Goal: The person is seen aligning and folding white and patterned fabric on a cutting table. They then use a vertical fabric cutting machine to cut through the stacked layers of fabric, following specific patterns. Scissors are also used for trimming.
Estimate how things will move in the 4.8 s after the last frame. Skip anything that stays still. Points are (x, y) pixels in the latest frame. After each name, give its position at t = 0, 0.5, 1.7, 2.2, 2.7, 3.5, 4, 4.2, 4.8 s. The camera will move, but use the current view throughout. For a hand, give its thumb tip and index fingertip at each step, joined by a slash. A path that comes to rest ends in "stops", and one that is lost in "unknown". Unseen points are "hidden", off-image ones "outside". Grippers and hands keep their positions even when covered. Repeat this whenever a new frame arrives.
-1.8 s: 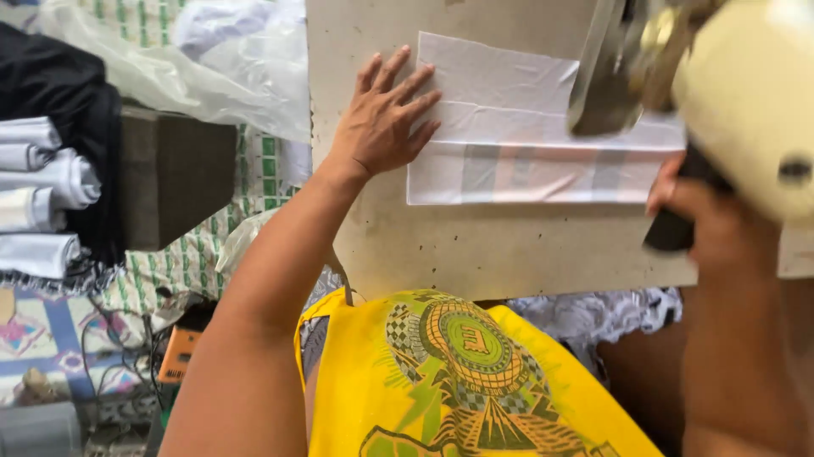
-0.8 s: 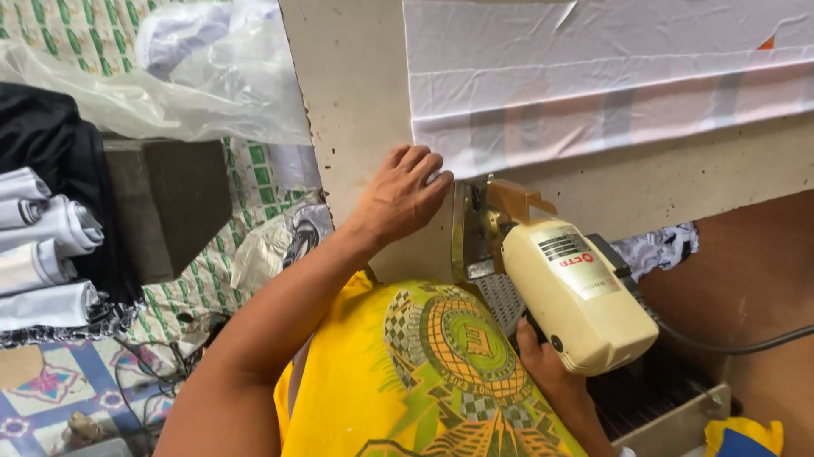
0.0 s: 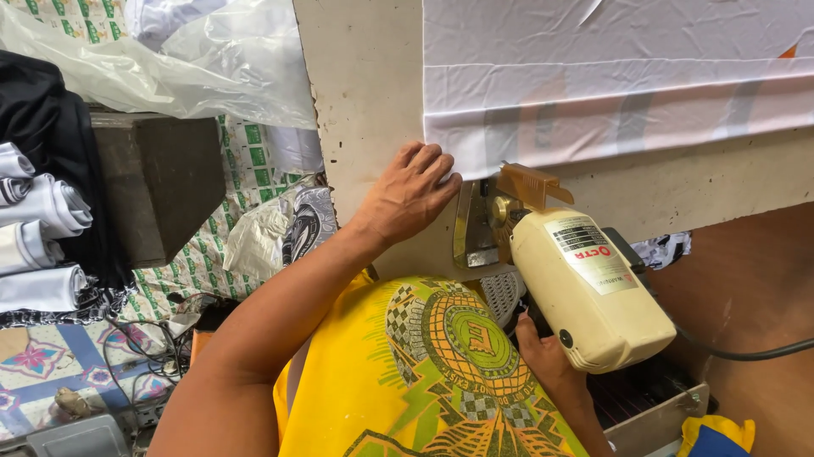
cream electric fabric cutter: (572, 277) (577, 260) (595, 85) (585, 43) (584, 296) (645, 273) (667, 259) (674, 255) (719, 215)
long folded white printed fabric: (623, 83) (615, 76) (742, 59) (767, 107) (767, 107) outside (770, 69) (757, 71) (743, 64)
narrow white fabric offcut: hidden hidden (454, 84) (423, 150) (399, 75) (413, 60) stops
left hand: (443, 179)/(449, 177) (443, 179)/(450, 176) (446, 188)/(443, 189) (446, 234)/(445, 232) (391, 110)/(395, 109) (588, 158)/(606, 155) stops
right hand: (522, 315)/(561, 290) (525, 299)/(568, 269) (525, 178)/(518, 195) (525, 151)/(531, 150) (568, 324)/(589, 308) (625, 319)/(611, 303) (644, 313)/(623, 293) (640, 306)/(630, 288) (661, 251)/(663, 249)

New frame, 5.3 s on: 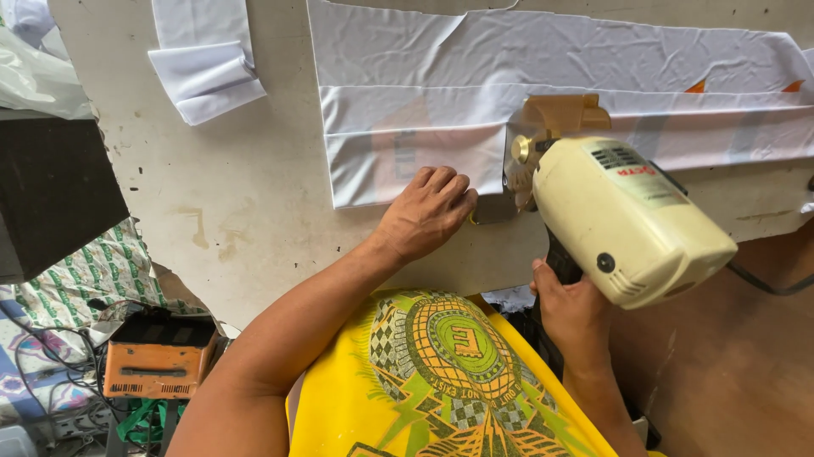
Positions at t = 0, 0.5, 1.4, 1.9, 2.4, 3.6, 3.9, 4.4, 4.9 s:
cream electric fabric cutter: (610, 209) (623, 71) (615, 317) (685, 276) (705, 262) (749, 191) (765, 145) outside (685, 277)
long folded white printed fabric: (585, 79) (761, 144) (761, 144) (761, 137) (729, 119) (692, 92) (671, 84) outside outside
cut white fabric panel with pink print: hidden (415, 107) (356, 66) (366, 82) stops
cut white fabric panel with pink print: hidden hidden hidden hidden hidden hidden hidden (584, 90) (595, 34)
left hand: (465, 200)/(466, 201) (466, 201)/(461, 205) (466, 153)/(472, 135) (598, 186)/(610, 178) (581, 186)/(596, 178) (598, 185)/(594, 190) (598, 184)/(592, 190) (562, 151)/(569, 140) (671, 124)/(682, 96)
right hand: (540, 260)/(538, 279) (554, 166)/(552, 181) (583, 354)/(614, 334) (645, 312)/(677, 287) (660, 296)/(686, 273) (683, 239)/(679, 262) (698, 203)/(691, 220) (734, 107)/(741, 93) (663, 318)/(670, 294)

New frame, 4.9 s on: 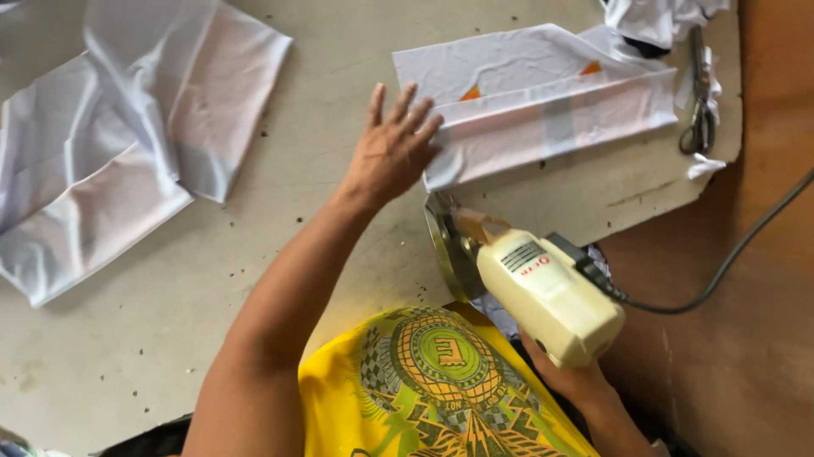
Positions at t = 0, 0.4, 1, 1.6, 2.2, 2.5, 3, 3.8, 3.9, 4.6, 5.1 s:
cream electric fabric cutter: (537, 286) (547, 292) (547, 263) (535, 247) (516, 213) (514, 188) (486, 121) outside stops
long folded white printed fabric: (541, 102) (447, 122) (395, 132) (388, 130) (378, 131) (374, 132) (366, 124) (515, 118) (532, 145) (541, 186) (422, 206)
cut white fabric panel with orange triangle: hidden hidden hidden hidden hidden hidden hidden (319, 170) (319, 167) (420, 201) (384, 205)
left hand: (430, 148)/(432, 119) (342, 209)/(341, 178) (405, 204)/(409, 200) (401, 205)/(404, 203) (406, 204)/(404, 212) (407, 205)/(403, 213) (407, 204)/(405, 212) (328, 197)/(331, 196) (323, 193)/(326, 193) (465, 259)/(469, 245) (188, 232)/(152, 224)
right hand: (518, 337)/(519, 309) (528, 344)/(527, 329) (519, 322)/(516, 308) (499, 297)/(530, 260) (486, 268)/(491, 293) (481, 247)/(484, 271) (451, 192)/(455, 218) (483, 172)/(487, 149) (485, 196)/(494, 170) (482, 257)/(484, 244) (439, 226)/(440, 211)

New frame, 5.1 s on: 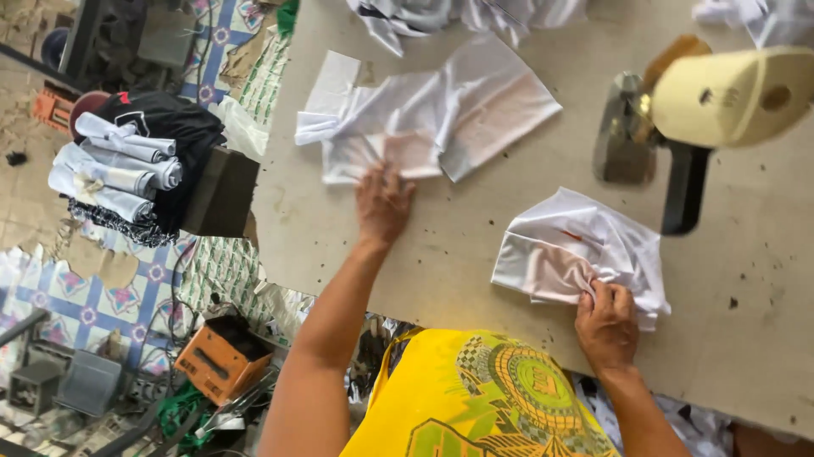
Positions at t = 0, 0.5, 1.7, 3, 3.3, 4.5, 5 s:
cream electric fabric cutter: (706, 108) (706, 108) (706, 108) outside outside hidden hidden
long folded white printed fabric: (591, 260) (497, 103) hidden hidden hidden hidden hidden
narrow white fabric offcut: (315, 128) (315, 128) (439, 190) hidden hidden hidden hidden
cut white fabric panel with pink print: (385, 133) (376, 185) hidden hidden hidden hidden hidden
cut white fabric panel with pink print: (493, 102) (446, 81) hidden hidden hidden hidden hidden
black and white printed fabric sheet: outside outside outside (805, 212) (810, 232) (564, 176) (553, 179)
left hand: (416, 190)/(400, 174) (401, 241)/(391, 220) (444, 222)/(440, 179) (677, 43)/(652, 38) (710, 257)/(710, 243) (290, 5)/(289, 19) (354, 220)/(344, 204)
right hand: (586, 296)/(593, 285) (440, 163)/(463, 137) (445, 233)/(452, 198) (721, 261)/(731, 254) (658, 343)/(646, 332) outside (578, 343)/(574, 329)

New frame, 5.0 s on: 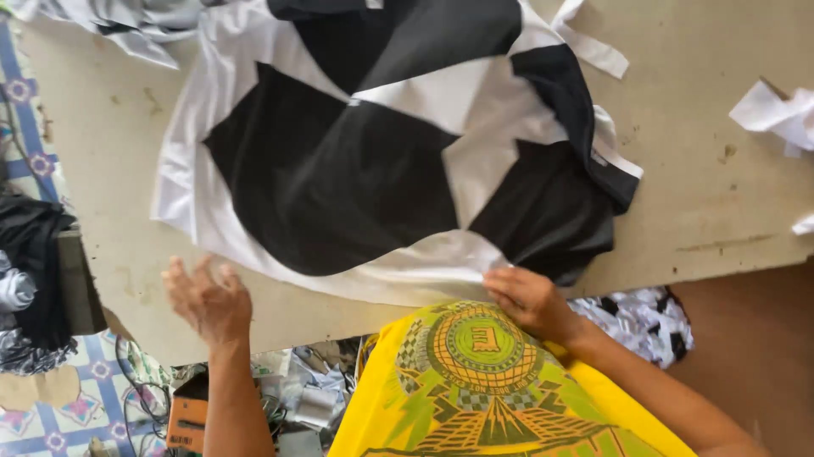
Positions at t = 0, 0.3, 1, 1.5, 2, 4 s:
black and white printed fabric sheet: (401, 146) (388, 172) (401, 187) (409, 147) (421, 174) (463, 201)
left hand: (230, 268)/(210, 256) (392, 274)/(329, 234) (387, 289)/(330, 235) (274, 130)/(268, 103) (400, 272)/(399, 258) (553, 396)/(573, 364)
right hand: (489, 296)/(481, 285) (506, 188)/(501, 167) (565, 200)/(588, 172) (515, 215)/(519, 189) (523, 155)/(534, 131) (793, 39)/outside

